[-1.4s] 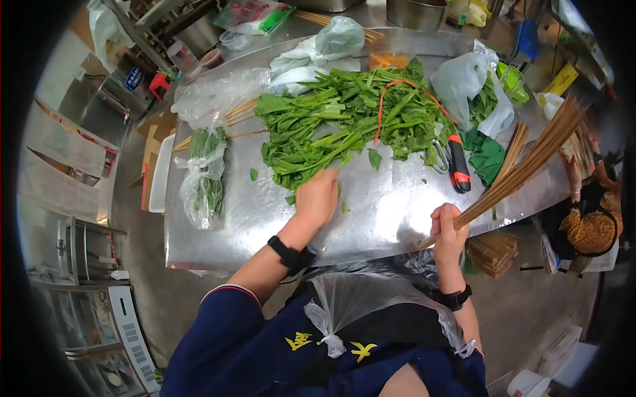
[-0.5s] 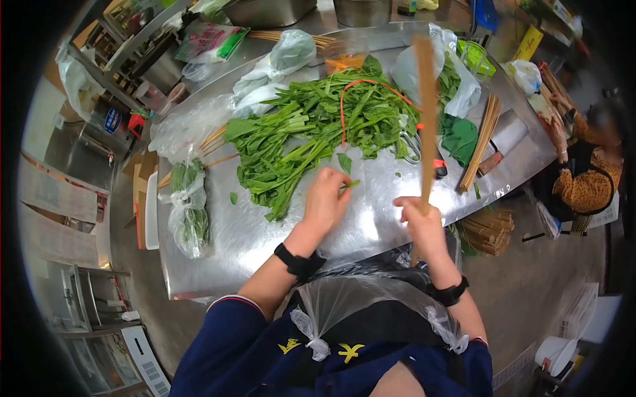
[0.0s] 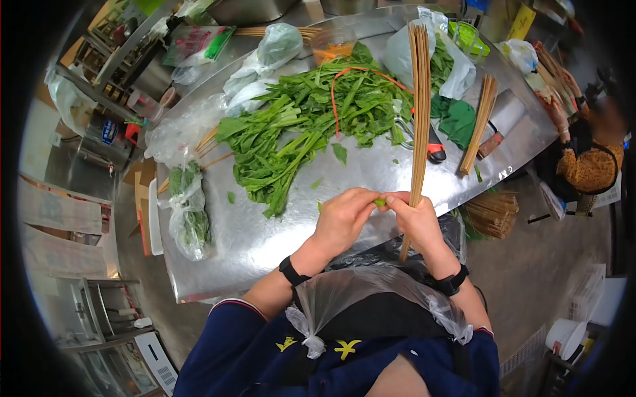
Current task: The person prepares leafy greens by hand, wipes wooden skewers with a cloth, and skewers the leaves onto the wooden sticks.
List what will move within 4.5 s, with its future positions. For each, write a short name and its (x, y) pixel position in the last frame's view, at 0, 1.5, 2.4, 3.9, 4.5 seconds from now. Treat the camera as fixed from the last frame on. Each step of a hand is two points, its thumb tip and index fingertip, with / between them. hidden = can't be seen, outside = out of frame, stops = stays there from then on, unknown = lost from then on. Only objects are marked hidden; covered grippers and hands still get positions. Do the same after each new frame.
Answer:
bundle of wooden skewers: (419, 144) (433, 148) (387, 132) (418, 149) (406, 144)
small green stem piece: (379, 202) (381, 201) (372, 187) (308, 372) hidden
left hand: (370, 203)/(377, 193) (370, 187)/(383, 197) (369, 188)/(375, 188) (278, 367)/(308, 354) (257, 372)/(292, 358)
right hand: (392, 197)/(385, 196) (391, 204)/(389, 204) (379, 192)/(379, 187) (397, 179)/(396, 182) (392, 183)/(391, 186)

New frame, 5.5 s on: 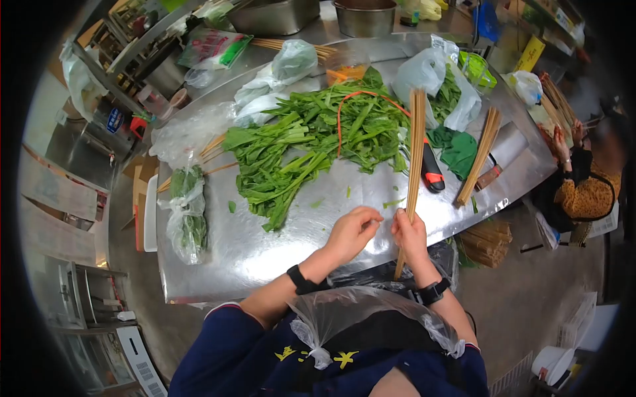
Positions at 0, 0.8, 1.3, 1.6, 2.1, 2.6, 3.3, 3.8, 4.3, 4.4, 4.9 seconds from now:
bundle of wooden skewers: (414, 179) (414, 192) (440, 187) (442, 186) (443, 182) (441, 185) (442, 183) (447, 182) (444, 184) (446, 188) (461, 180)
small bunch of leaf scraps: hidden hidden hidden (375, 141) (369, 148) (361, 154) (391, 136) (462, 57) hidden hidden hidden
left hand: (377, 225)/(381, 215) (364, 171)/(363, 168) (354, 158)/(354, 153) (380, 148)/(377, 144) (355, 139)/(360, 138) (353, 149)/(354, 146) (393, 136)/(392, 129) (472, 76)/(472, 70) (430, 87)/(427, 65) (435, 83)/(434, 67) (360, 152)/(359, 144)
right hand: (399, 209)/(395, 214) (407, 222)/(406, 235) (427, 207)/(425, 219) (427, 208)/(426, 220) (425, 209)/(425, 221) (425, 209)/(425, 222) (424, 208)/(424, 220) (426, 214)/(425, 227) (425, 216)/(425, 225) (425, 216)/(425, 227) (429, 209)/(429, 219)

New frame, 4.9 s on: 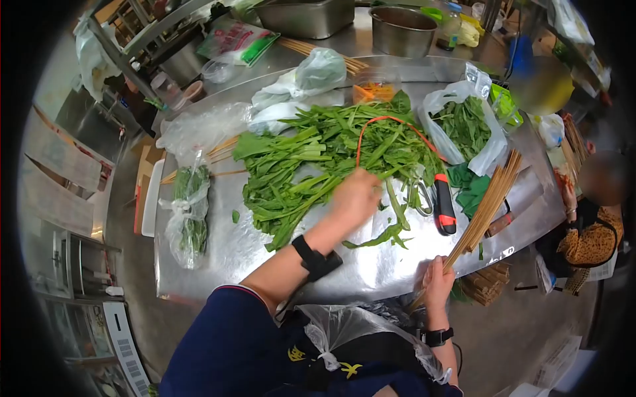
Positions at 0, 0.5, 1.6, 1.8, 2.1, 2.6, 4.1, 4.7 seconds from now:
bundle of wooden skewers: (474, 230) (468, 233) (436, 216) (407, 218) (397, 218) (376, 221) (369, 272) (369, 272)
broad green leaf: hidden (336, 141) (385, 210) (364, 225) (360, 212) (359, 231) (364, 234) (321, 235)
left hand: (378, 187)/(379, 178) (342, 147)/(335, 140) (357, 179)/(380, 181) (363, 208)/(380, 212) (368, 220)/(382, 217) (357, 221)/(367, 221) (347, 239)/(359, 235) (324, 226)/(329, 218)
right hand: (437, 255)/(435, 264) (438, 254)/(435, 264) (395, 243)/(399, 231) (383, 254)/(383, 241) (382, 249)/(379, 247) (369, 267)/(358, 256) (385, 244)/(383, 237) (423, 282)/(418, 284)

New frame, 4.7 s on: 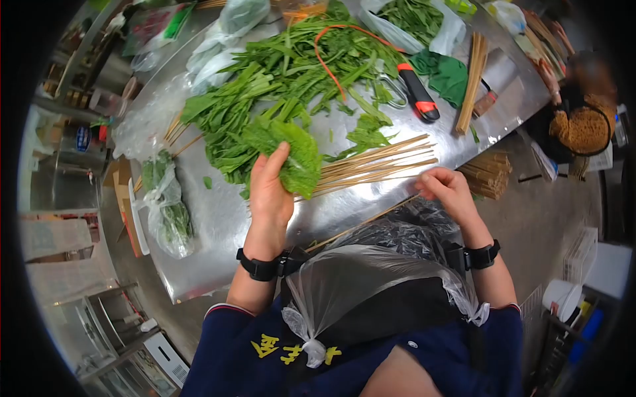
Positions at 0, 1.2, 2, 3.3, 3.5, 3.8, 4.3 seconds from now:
broad green leaf: (288, 154) (267, 148) (371, 162) (388, 185) (378, 145) (414, 77) hidden
left hand: (287, 142)/(292, 133) (261, 137)/(267, 121) (375, 176)/(379, 159) (386, 196)/(391, 197) (363, 151)/(366, 150) (325, 155)/(320, 141) (304, 210)/(299, 194)
right hand: (423, 174)/(419, 180) (418, 147)/(408, 158) (377, 145)/(369, 128) (396, 153)/(384, 151) (397, 139)/(388, 134) (407, 86)/(409, 68) (423, 9)/outside

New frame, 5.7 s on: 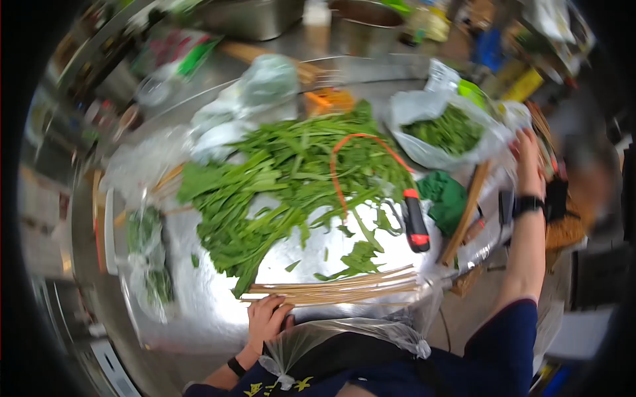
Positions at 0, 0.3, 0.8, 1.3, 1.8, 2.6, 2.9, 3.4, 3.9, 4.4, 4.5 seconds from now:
crinkled green leaf: hidden hidden (365, 152) (360, 236) (360, 296) hidden hidden hidden hidden hidden hidden
long green leaf: hidden hidden hidden hidden hidden hidden hidden (355, 157) (358, 191) (323, 277) (326, 273)
left hand: (290, 316)/(290, 305) (287, 316)/(287, 305) (287, 317)/(287, 309) (287, 306)/(288, 298) (344, 303)/(349, 296) (336, 262)/(335, 233) (296, 322)/(296, 313) (292, 324)/(291, 318) (291, 322)/(288, 309) (315, 288)/(308, 276) (322, 283)/(315, 275)
right hand: (515, 129)/(520, 125) (382, 173)/(376, 155) (378, 160)/(371, 153) (369, 238)/(355, 218) (378, 288)/(365, 271) (492, 148)/(500, 130) (386, 194)/(381, 180) (359, 168)/(358, 158) (371, 174)/(371, 173) (332, 275)/(324, 262) (335, 278)/(328, 265)

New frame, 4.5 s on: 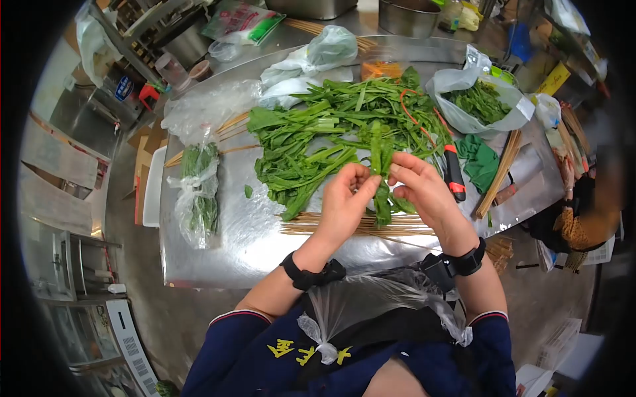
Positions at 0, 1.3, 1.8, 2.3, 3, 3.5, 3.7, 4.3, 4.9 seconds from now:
long green leaf: (381, 171) (392, 187) (385, 185) (382, 177) (401, 227) (364, 198) (383, 201) (391, 225) (384, 204)
left hand: (377, 180)/(371, 175) (385, 179)/(385, 175) (376, 171)/(378, 158) (377, 177)/(384, 163) (402, 220)/(401, 230) (360, 187)/(367, 189) (379, 188)/(384, 188) (395, 219)/(393, 218) (369, 196)/(372, 190)
right hand: (389, 172)/(383, 165) (410, 186)/(403, 175) (404, 205)/(390, 203) (415, 192)/(401, 191) (419, 179)/(410, 196) (430, 148)/(451, 119) (402, 184)/(395, 177) (398, 197)/(395, 210) (403, 203)/(404, 178)

